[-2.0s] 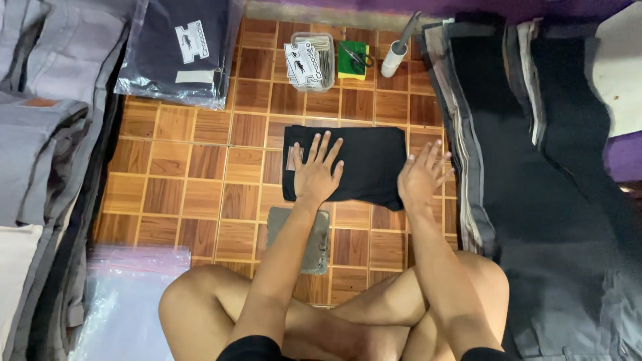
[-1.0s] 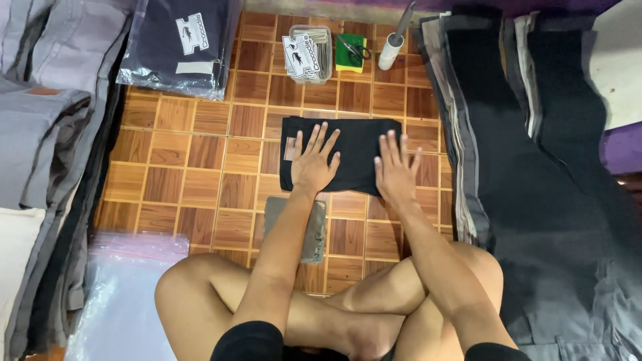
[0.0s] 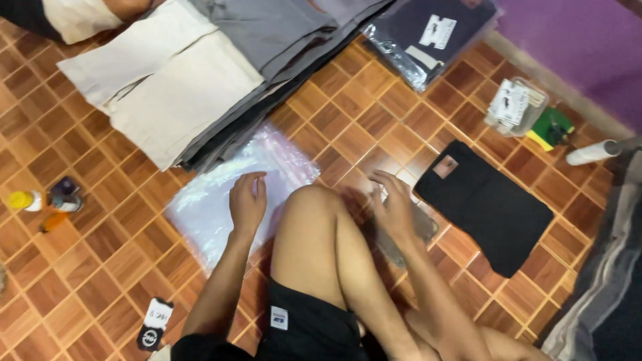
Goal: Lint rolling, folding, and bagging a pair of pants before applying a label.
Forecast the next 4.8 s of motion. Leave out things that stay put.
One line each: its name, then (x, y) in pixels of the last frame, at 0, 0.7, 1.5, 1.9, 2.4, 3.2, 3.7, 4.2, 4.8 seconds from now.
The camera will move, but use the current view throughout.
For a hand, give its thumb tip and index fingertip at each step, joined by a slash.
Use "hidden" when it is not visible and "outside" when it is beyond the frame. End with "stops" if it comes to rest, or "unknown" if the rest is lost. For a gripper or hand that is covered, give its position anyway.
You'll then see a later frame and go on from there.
clear plastic zip bag: (239, 196) (232, 200) (461, 182) (429, 187) (446, 191) (473, 215) (447, 220) (429, 210) (431, 213)
left hand: (267, 181)/(270, 173) (219, 193)/(219, 189) (466, 203)/(471, 204) (465, 243)/(464, 233) (452, 190)/(449, 189) (491, 292)/(497, 284) (456, 290)/(470, 290) (458, 261)/(488, 242) (463, 260)/(472, 247)
right hand: (374, 189)/(369, 181) (250, 155)/(265, 163) (488, 248)/(488, 244) (462, 236)/(463, 233) (483, 244)/(486, 245) (488, 247)/(482, 218) (471, 232)/(464, 220) (438, 261)/(450, 239) (434, 272)/(444, 236)

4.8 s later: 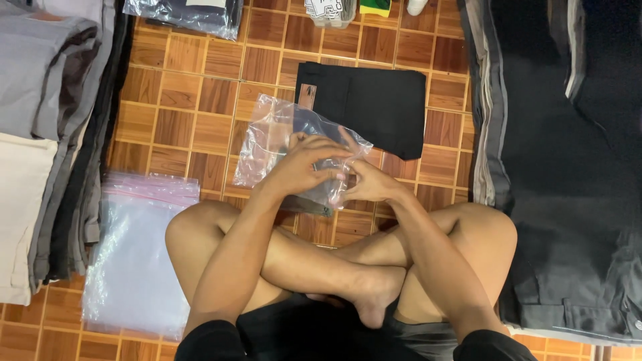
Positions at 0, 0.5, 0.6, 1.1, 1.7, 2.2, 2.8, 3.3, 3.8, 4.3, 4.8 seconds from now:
folded black pants: (362, 106) (362, 106) (362, 106) (357, 100) (375, 101) (393, 116) (391, 117) (393, 113) (394, 113) (391, 149) (370, 155)
clear plastic zip bag: (296, 148) (277, 130) (273, 128) (237, 115) (246, 116) (270, 112) (271, 114) (272, 116) (269, 116) (273, 113) (338, 63)
left hand: (344, 178)/(347, 158) (321, 147)/(319, 134) (311, 136)/(309, 125) (261, 100)/(254, 87) (276, 103)/(273, 89) (311, 112)/(312, 96) (312, 115)/(312, 101) (312, 117)/(312, 103) (313, 119)/(313, 105) (321, 138)/(326, 125) (331, 125)/(335, 95)
right hand: (333, 202)/(323, 161) (324, 180)/(333, 131) (337, 155)/(334, 140) (336, 112)/(351, 79) (336, 128)/(338, 128) (404, 109)/(433, 102) (401, 111)/(419, 101) (394, 113)/(398, 114) (379, 120)/(391, 107) (394, 166)/(384, 155) (355, 158)/(364, 144)

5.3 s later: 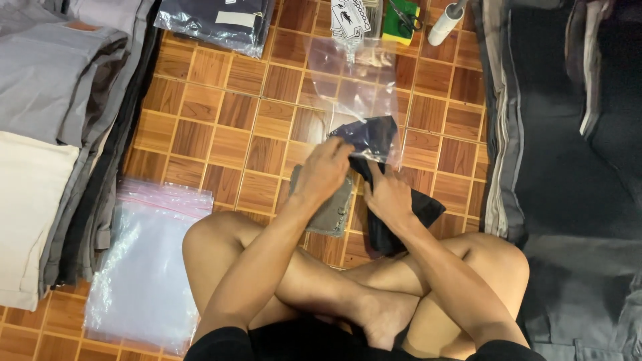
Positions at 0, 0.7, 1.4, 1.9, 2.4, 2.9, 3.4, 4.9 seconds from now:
folded black pants: (383, 180) (362, 156) (347, 145) (336, 116) (311, 117) (333, 126) (333, 124) (359, 125)
clear plastic zip bag: (354, 100) (358, 115) (331, 114) (336, 114) (311, 117) (335, 126) (335, 124) (361, 128)
left hand: (347, 156)/(351, 149) (335, 144)/(348, 140) (308, 141)/(328, 135) (321, 141)/(344, 136) (323, 139)/(347, 135) (376, 186)/(385, 193) (272, 131)/(268, 127) (282, 133)/(284, 114)
right hand: (369, 183)/(372, 164) (366, 146)/(374, 126) (332, 226)/(331, 160) (364, 175)/(328, 134) (374, 151)/(371, 131) (408, 122)/(401, 125) (390, 126)/(394, 121) (392, 79)/(388, 69)

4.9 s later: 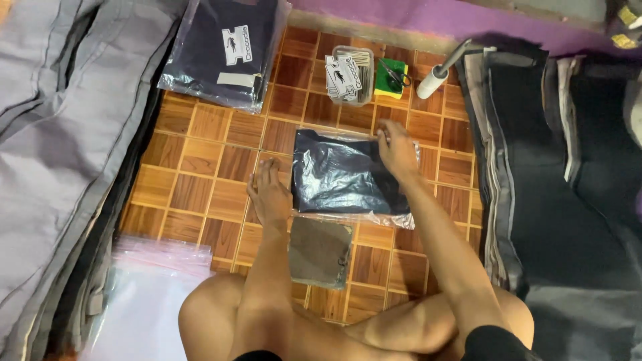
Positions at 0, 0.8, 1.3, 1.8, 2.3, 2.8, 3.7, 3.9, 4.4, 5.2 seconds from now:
folded black pants: (351, 174) (351, 174) (351, 174) (351, 174) (351, 174) (351, 174) (351, 174) (351, 174) (351, 174) (348, 187)
white Crocodile brand label: hidden (328, 71) (328, 71) (329, 71) (338, 37) (354, 77) (366, 75) (378, 70) (428, 207) (416, 221)
small rectangular paper tag: hidden hidden hidden hidden hidden hidden (360, 83) (379, 78) (440, 207) (423, 217)
left hand: (278, 183)/(279, 166) (280, 182)/(279, 163) (284, 184)/(279, 163) (280, 182)/(276, 162) (280, 181)/(276, 162) (279, 183)/(278, 163) (279, 181)/(279, 164) (279, 181)/(279, 164) (278, 173)/(280, 163) (390, 214)/(387, 214)
right hand: (380, 132)/(376, 123) (315, 103)/(311, 98) (331, 88)/(328, 72) (335, 74)/(337, 59) (350, 57)/(354, 46) (345, 101)/(346, 104) (353, 90)/(362, 93) (371, 82)/(377, 86) (438, 205)/(438, 200) (427, 215)/(425, 209)

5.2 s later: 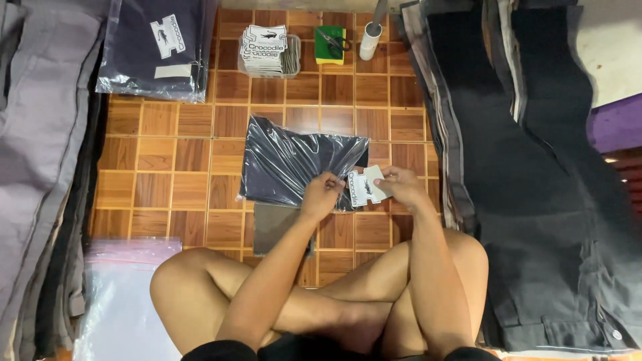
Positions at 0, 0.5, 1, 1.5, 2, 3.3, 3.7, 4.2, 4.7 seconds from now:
folded black pants: (303, 164) (292, 161) (292, 165) (287, 164) (299, 163) (302, 177) (319, 177) (296, 171) (266, 198)
clear plastic zip bag: (304, 164) (292, 161) (294, 165) (292, 163) (298, 163) (301, 173) (318, 174) (295, 169) (267, 193)
white Crocodile brand label: (366, 187) (341, 159) (311, 171) (310, 167) (316, 169) (296, 184) (305, 197) hidden hidden
small rectangular paper tag: (375, 183) (349, 159) (309, 175) (315, 163) (313, 172) (285, 199) hidden hidden hidden
left hand: (342, 183)/(341, 184) (339, 178)/(337, 175) (351, 192)/(349, 184) (341, 187)/(340, 180) (259, 166)/(255, 158) (283, 136)/(286, 132) (268, 130)/(278, 138) (210, 140)/(215, 147) (180, 125)/(199, 139)
right hand: (378, 179)/(378, 175) (353, 163)/(354, 156) (337, 180)/(327, 175) (335, 175)/(330, 164) (369, 167)/(364, 169) (357, 177)/(356, 170) (359, 178)/(362, 169) (376, 200)/(371, 186) (335, 222)/(342, 225)

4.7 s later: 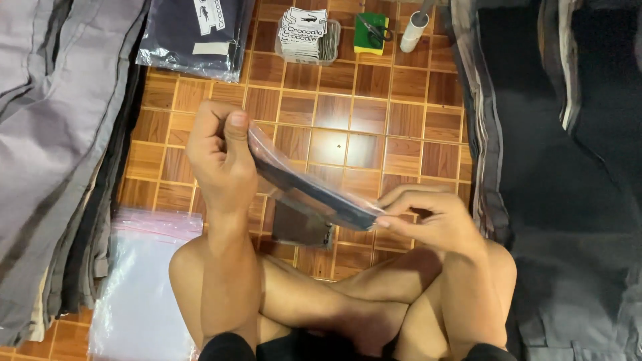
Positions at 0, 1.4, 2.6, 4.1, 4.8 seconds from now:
folded black pants: (309, 189) (310, 183) (346, 186) (340, 202) (335, 209)
clear plastic zip bag: (311, 185) (310, 180) (346, 185) (340, 199) (337, 206)
white Crocodile brand label: hidden (299, 209) (339, 212) (346, 223) (339, 228)
small rectangular paper tag: hidden hidden (339, 228) (350, 238) (343, 243)
left hand: (239, 109)/(252, 124) (369, 153)/(364, 156) (322, 181)/(303, 171) (325, 147)/(328, 148) (322, 154)/(325, 160)
right hand: (379, 221)/(386, 225) (382, 179)/(382, 172) (408, 150)/(416, 147) (395, 157)/(392, 145) (391, 186)/(389, 185)

